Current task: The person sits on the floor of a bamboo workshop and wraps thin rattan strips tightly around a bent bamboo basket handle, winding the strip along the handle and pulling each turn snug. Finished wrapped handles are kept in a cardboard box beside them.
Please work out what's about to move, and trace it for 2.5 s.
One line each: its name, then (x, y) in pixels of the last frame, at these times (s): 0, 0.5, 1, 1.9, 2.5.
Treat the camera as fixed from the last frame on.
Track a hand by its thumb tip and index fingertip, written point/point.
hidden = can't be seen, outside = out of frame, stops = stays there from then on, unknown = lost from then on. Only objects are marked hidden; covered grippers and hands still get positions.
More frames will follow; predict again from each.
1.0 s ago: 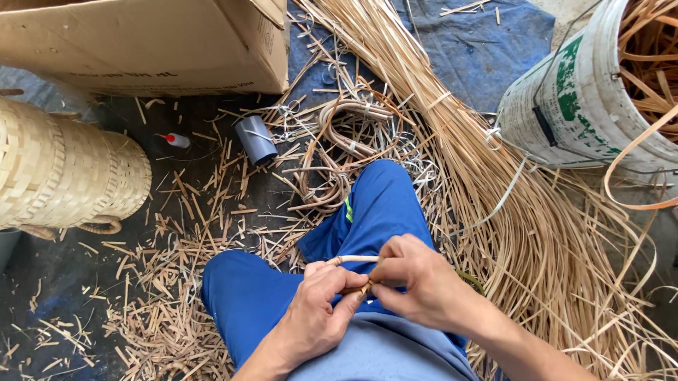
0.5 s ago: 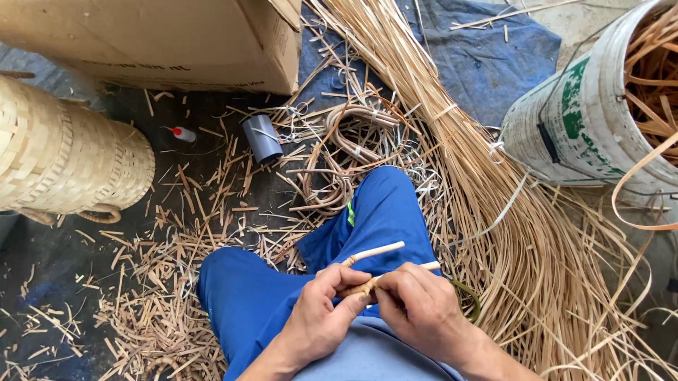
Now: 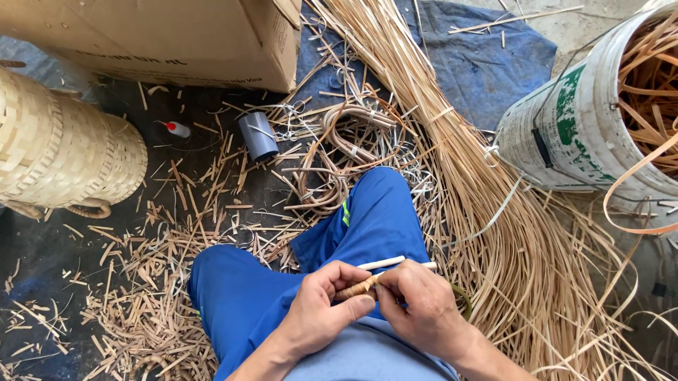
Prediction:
bent bamboo handle wrapped in rattan: (358, 288) (358, 289) (361, 279) (352, 271) (332, 333)
left hand: (368, 297)/(371, 279) (367, 293)/(361, 283) (364, 291)/(365, 278) (354, 287)/(361, 268) (320, 328)/(323, 302)
right hand: (383, 287)/(386, 282) (380, 294)/(385, 290) (373, 290)/(382, 290) (368, 272)/(361, 262) (340, 300)/(344, 308)

